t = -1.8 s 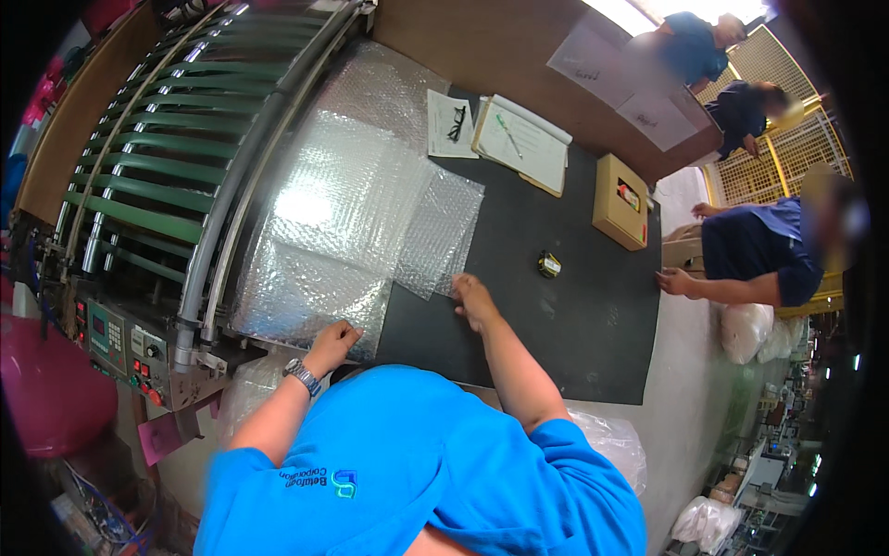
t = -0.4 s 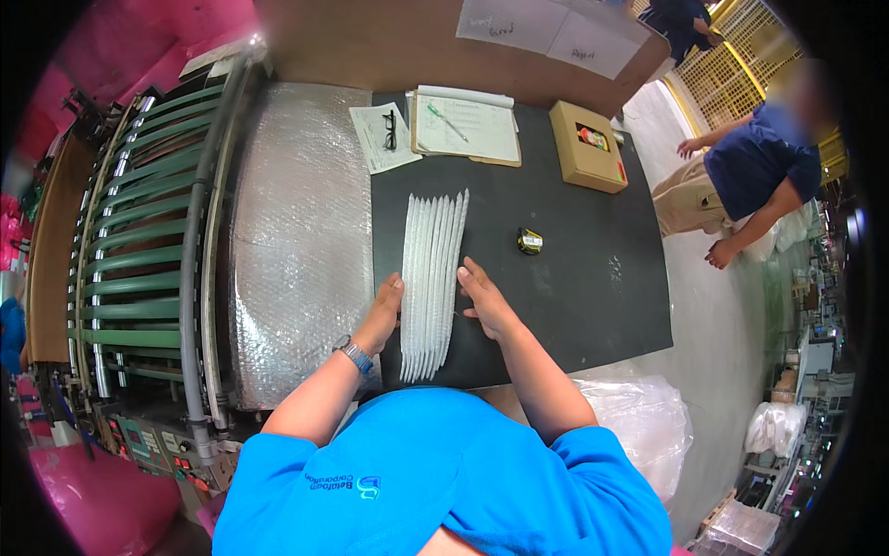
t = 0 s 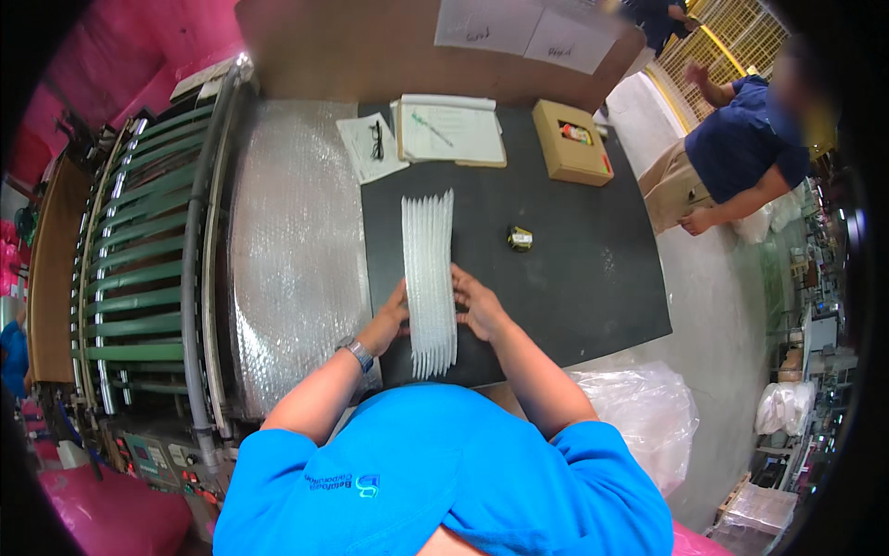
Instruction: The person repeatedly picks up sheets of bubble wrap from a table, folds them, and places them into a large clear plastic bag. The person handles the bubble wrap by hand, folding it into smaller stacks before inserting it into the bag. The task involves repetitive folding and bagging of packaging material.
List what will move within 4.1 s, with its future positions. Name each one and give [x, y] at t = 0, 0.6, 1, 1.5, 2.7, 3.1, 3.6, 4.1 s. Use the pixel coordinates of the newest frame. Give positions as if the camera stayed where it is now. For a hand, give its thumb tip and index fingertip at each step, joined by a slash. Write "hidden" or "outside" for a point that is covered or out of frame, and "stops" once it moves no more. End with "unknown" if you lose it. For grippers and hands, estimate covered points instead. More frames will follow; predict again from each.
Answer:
stack of bubble wrap sheets: [429, 284] [455, 276] [448, 258] [443, 268] [456, 285] [481, 290] [537, 267] [522, 325]
left hand: [413, 299]/[413, 280] [409, 238]/[411, 238] [422, 304]/[415, 282] [419, 285]/[416, 278] [422, 307]/[436, 304] [449, 309]/[447, 289] [384, 324]/[410, 302] [391, 284]/[403, 254]
right hand: [449, 290]/[444, 267] [489, 231]/[455, 221] [468, 275]/[449, 274] [473, 267]/[458, 271] [501, 319]/[509, 276] [510, 329]/[521, 292] [573, 335]/[541, 302] [560, 397]/[529, 359]

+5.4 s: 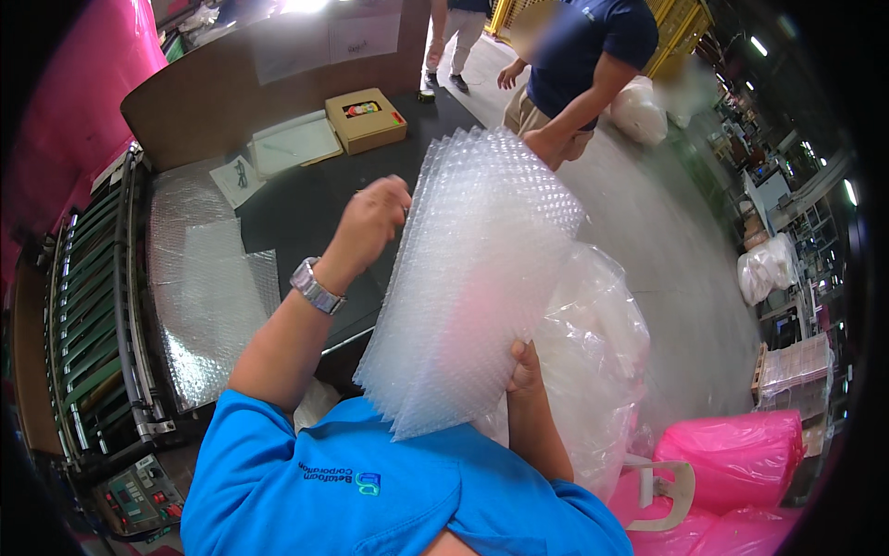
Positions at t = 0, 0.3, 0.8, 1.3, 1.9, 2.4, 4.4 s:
stack of bubble wrap sheets: [465, 278] [472, 275] [454, 258] [425, 249] [417, 248] [425, 243] [426, 254]
left hand: [397, 178]/[396, 207] [375, 160]/[377, 188] [333, 155]/[342, 181] [325, 167]/[329, 194] [291, 157]/[303, 180] [299, 179]/[316, 211] [309, 178]/[312, 201]
right hand: [518, 346]/[493, 306] [522, 347]/[498, 307] [502, 328]/[478, 293] [479, 321]/[458, 284] [460, 309]/[465, 269] [460, 309]/[474, 264] [472, 319]/[470, 278]

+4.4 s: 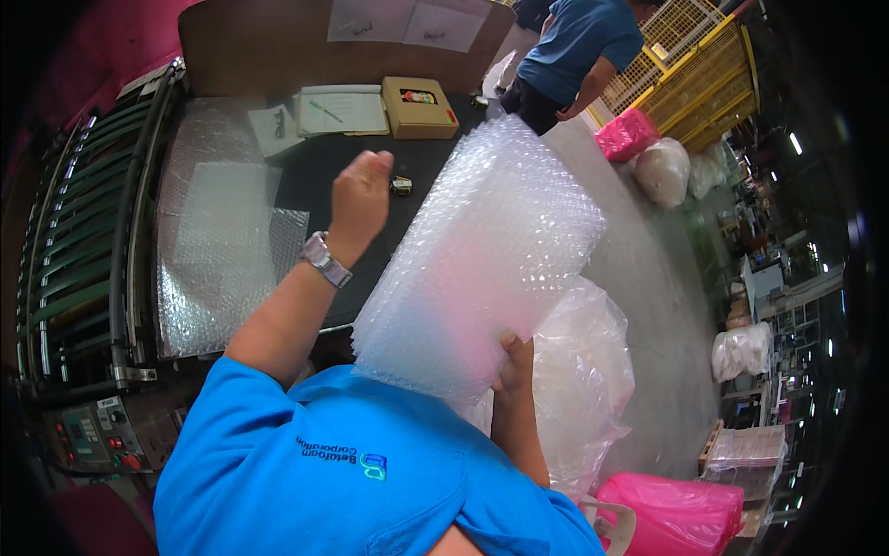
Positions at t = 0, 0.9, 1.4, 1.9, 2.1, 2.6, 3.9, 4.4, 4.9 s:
left hand: [393, 157]/[384, 180] [420, 197]/[410, 215] [439, 155]/[428, 173] [410, 145]/[412, 157] [433, 174]/[424, 182] [434, 151]/[426, 161] [442, 187]/[431, 203] [431, 195]/[421, 197] [411, 179]/[409, 186]
right hand: [508, 337]/[504, 297] [501, 340]/[508, 300] [495, 349]/[498, 302] [507, 346]/[504, 303] [496, 348]/[499, 301] [494, 350]/[499, 301] [509, 350]/[505, 303] [505, 352]/[509, 304] [515, 351]/[502, 309]

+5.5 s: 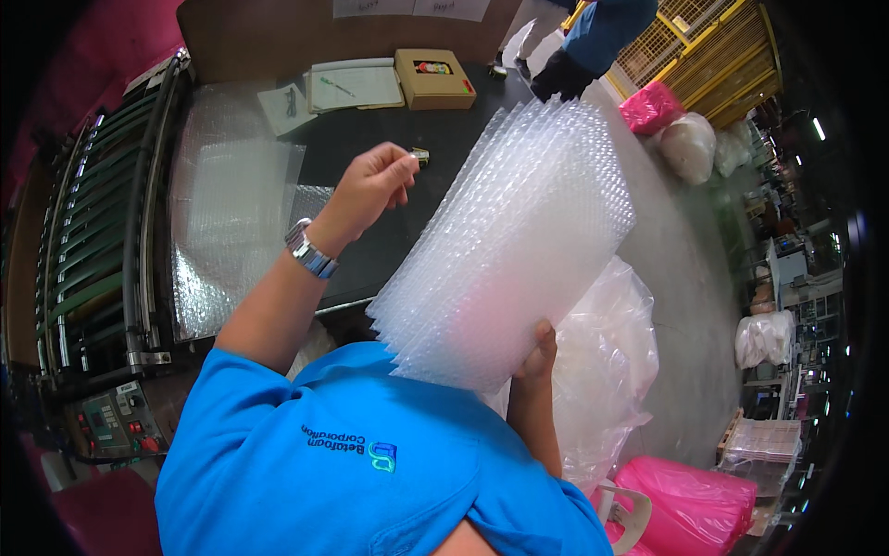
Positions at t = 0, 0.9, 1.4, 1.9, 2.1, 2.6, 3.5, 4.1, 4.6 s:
stack of bubble wrap sheets: [507, 250] [502, 244] [530, 253] [505, 238] [489, 235] [454, 237] [451, 213] [450, 217] [413, 204]
left hand: [414, 157]/[409, 177] [385, 182]/[375, 199] [368, 200]/[365, 213] [377, 198]/[406, 196] [406, 216]/[427, 192] [387, 248]/[407, 237] [374, 271]/[371, 215] [374, 278]/[369, 216] [356, 271]/[357, 216]
right hand: [546, 326]/[520, 289] [542, 321]/[519, 281] [578, 300]/[544, 271] [546, 302]/[522, 274] [519, 303]/[524, 263] [532, 284]/[528, 231] [557, 232]/[553, 235] [559, 243]/[550, 240] [586, 247]/[590, 224]

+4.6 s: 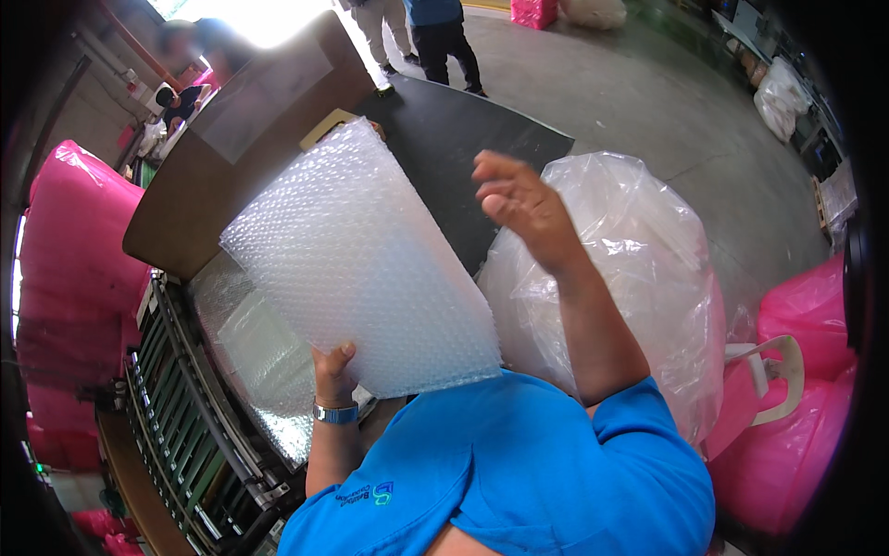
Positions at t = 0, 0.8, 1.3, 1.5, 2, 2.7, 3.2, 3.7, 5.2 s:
stack of bubble wrap sheets: [361, 267] [362, 260] [326, 273] [325, 282] [321, 275] [295, 264] [313, 272] [307, 257] [356, 236]
left hand: [351, 347]/[334, 305] [362, 346]/[331, 302] [298, 329]/[321, 300] [287, 331]/[316, 300] [294, 345]/[316, 307] [301, 363]/[293, 317] [291, 328]/[303, 306] [281, 299]/[301, 284] [329, 287]/[332, 269]
right hand: [488, 194]/[483, 169] [503, 182]/[497, 202] [475, 215]/[465, 212] [469, 222]/[457, 218] [476, 208]/[470, 225] [451, 210]/[450, 223] [471, 183]/[467, 200] [423, 215]/[416, 224] [486, 230]/[492, 249]

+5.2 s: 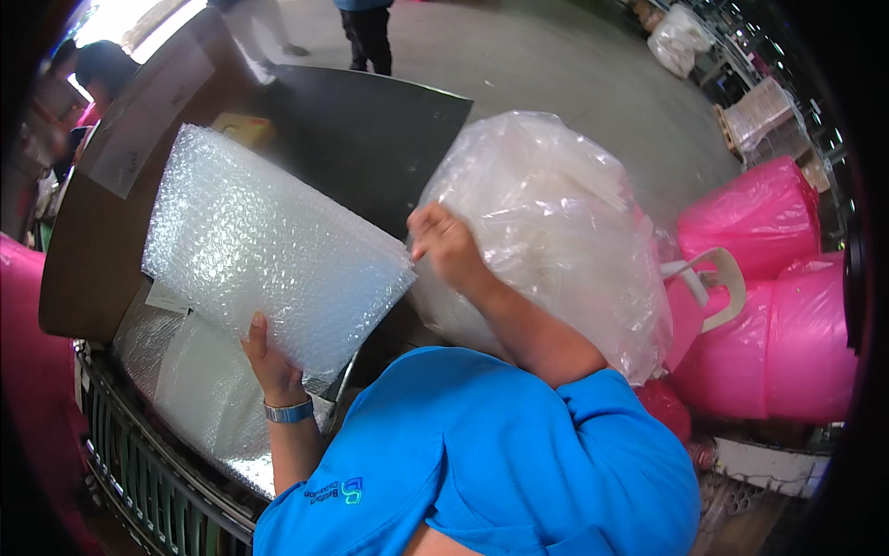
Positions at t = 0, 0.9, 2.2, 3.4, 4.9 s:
stack of bubble wrap sheets: [271, 250] [603, 258] hidden hidden hidden
stack of bubble wrap sheets: [215, 396] [215, 396] [215, 396] [197, 374] [172, 296]
large clear plastic bag: [549, 236] [635, 185] [399, 185] stops
left hand: [258, 317]/[253, 294] [562, 274]/[549, 226] [434, 331]/[425, 304] [214, 418]/[201, 422] [193, 332]/[211, 329]

